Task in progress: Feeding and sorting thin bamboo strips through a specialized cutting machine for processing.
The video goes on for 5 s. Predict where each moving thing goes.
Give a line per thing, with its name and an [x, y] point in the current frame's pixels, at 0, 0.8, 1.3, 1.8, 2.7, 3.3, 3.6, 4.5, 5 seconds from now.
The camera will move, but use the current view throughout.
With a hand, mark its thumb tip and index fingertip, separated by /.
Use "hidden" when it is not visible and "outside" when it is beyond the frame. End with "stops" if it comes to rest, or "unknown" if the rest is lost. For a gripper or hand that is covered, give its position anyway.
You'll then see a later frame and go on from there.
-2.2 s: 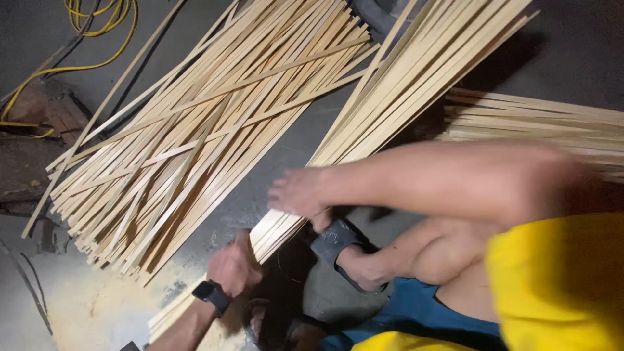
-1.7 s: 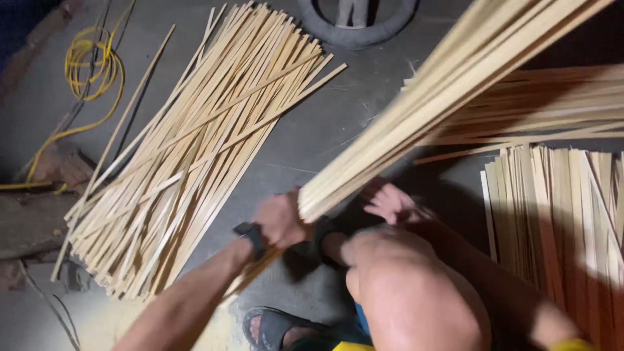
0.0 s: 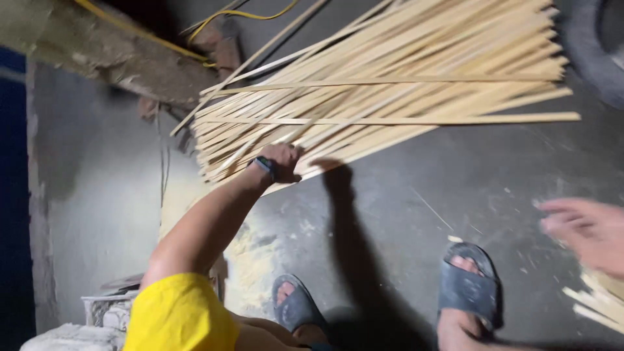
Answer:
bundle of thin bamboo strips: hidden hidden hidden [383, 78] [380, 123] [144, 220] [107, 262] outside outside
left hand: [301, 179]/[299, 153] [291, 73]/[253, 46] [290, 89]/[267, 67] [296, 152]/[292, 136] [312, 219]/[294, 154] [182, 221]/[26, 145] [78, 211]/outside unknown

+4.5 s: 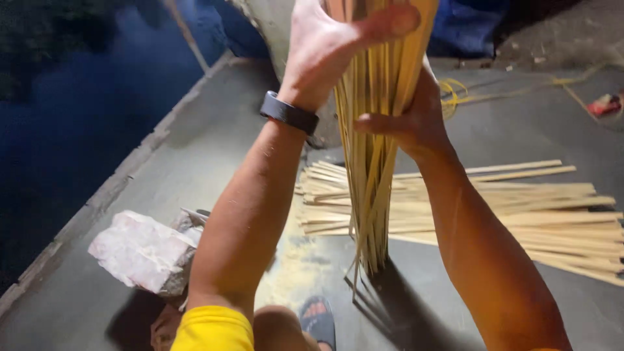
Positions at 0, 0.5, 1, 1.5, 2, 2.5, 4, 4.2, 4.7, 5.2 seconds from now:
bundle of thin bamboo strips: [375, 107] [364, 140] [333, 201] [335, 285] [349, 284] [345, 270] [317, 271] [319, 274] [306, 270] [320, 272]
bundle of thin bamboo strips: hidden hidden hidden hidden [352, 325] [360, 345] [345, 341] stops
single thin bamboo strip: hidden hidden hidden hidden hidden hidden [331, 277] [363, 273] [308, 263] [358, 266]
left hand: [401, 23]/outside [382, 69]/[362, 48] [288, 202]/[302, 186] [283, 270]/[293, 261] [284, 295]/[285, 287] [271, 321]/[271, 316] [273, 255]/[281, 252] [271, 256]/[275, 255] [268, 256]/[271, 253] [271, 259]/[278, 256]
right hand: [358, 123]/[379, 61] [340, 132]/[363, 85] unknown

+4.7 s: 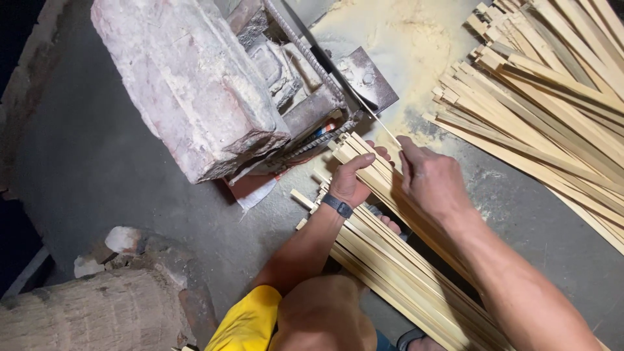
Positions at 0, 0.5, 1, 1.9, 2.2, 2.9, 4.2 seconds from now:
large pile of bamboo strips: [551, 107] [551, 107] [551, 107] [551, 107] outside [590, 72] [590, 72]
bundle of thin bamboo strips: [414, 210] [433, 224] [423, 219] [460, 250] [463, 244] [423, 216] [412, 208]
single thin bamboo strip: [409, 156] [474, 199] [506, 226] [506, 226] [506, 226] hidden hidden
single thin bamboo strip: hidden hidden [423, 170] [517, 222] stops
left hand: [370, 156]/[373, 142] [371, 157]/[382, 150] [372, 157]/[377, 148] [371, 158]/[373, 152] [368, 160]/[369, 154] [374, 146]/[380, 137] [371, 149]/[367, 130]
right hand: [403, 157]/[398, 141] [437, 182]/[434, 170] [421, 174]/[417, 157] [542, 167]/[522, 169] outside/[606, 118] [417, 169]/[414, 153] [407, 163]/[405, 146]

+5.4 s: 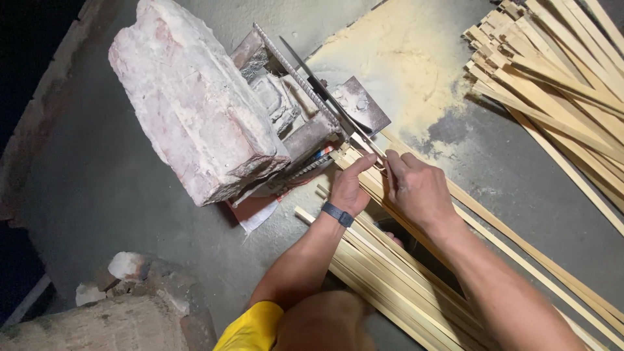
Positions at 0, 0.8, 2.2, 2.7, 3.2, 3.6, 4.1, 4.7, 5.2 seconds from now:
left hand: [371, 159]/[372, 153] [377, 162]/[374, 156] [373, 160]/[375, 151] [372, 165]/[368, 154] [369, 162]/[367, 157] [371, 176]/[372, 155] [363, 180]/[361, 180] [369, 170]/[372, 165] [368, 169]/[374, 166]
right hand: [391, 173]/[392, 160] [391, 173]/[390, 157] [424, 190]/[423, 181] [394, 173]/[394, 166] [411, 183]/[406, 174] [402, 179]/[402, 174] [420, 208]/[421, 197] [389, 173]/[394, 173] [450, 201]/[442, 205]

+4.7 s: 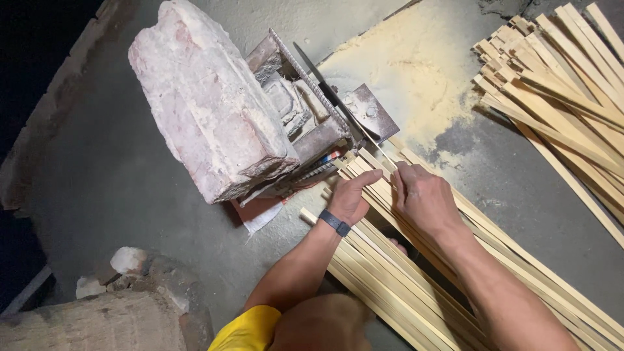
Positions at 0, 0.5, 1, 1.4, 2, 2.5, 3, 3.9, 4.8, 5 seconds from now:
right hand: [397, 177]/[402, 178] [456, 207]/[448, 212] [418, 191]/[413, 179] [410, 188]/[406, 174] [428, 210]/[425, 190] [430, 207]/[421, 183] [404, 186]/[395, 157] [412, 192]/[408, 175] [410, 188]/[406, 170] [397, 183]/[393, 158]

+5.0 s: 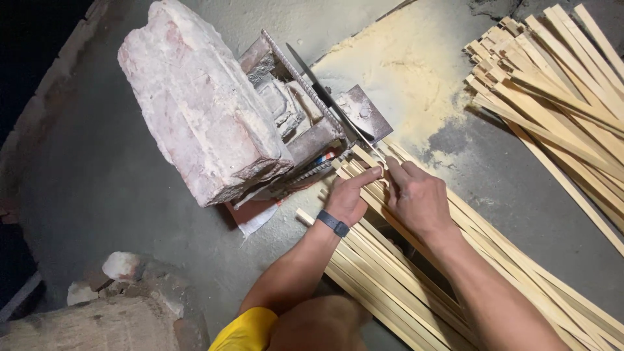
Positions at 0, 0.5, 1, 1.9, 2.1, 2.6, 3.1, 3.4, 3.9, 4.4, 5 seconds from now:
left hand: [376, 173]/[378, 167] [376, 170]/[379, 160] [375, 174]/[374, 166] [371, 172]/[375, 167] [369, 170]/[374, 164] [375, 176]/[377, 165] [373, 186]/[377, 170] [370, 176]/[373, 170] [377, 173]/[379, 166] [379, 173]/[378, 167] [375, 180]/[376, 166]
right hand: [392, 183]/[389, 159] [418, 196]/[414, 184] [409, 189]/[409, 185] [396, 182]/[397, 177] [408, 186]/[406, 182] [430, 203]/[428, 193] [417, 193]/[410, 178] [393, 178]/[389, 168] [419, 203]/[417, 190] [404, 185]/[401, 169] [402, 188]/[399, 171]

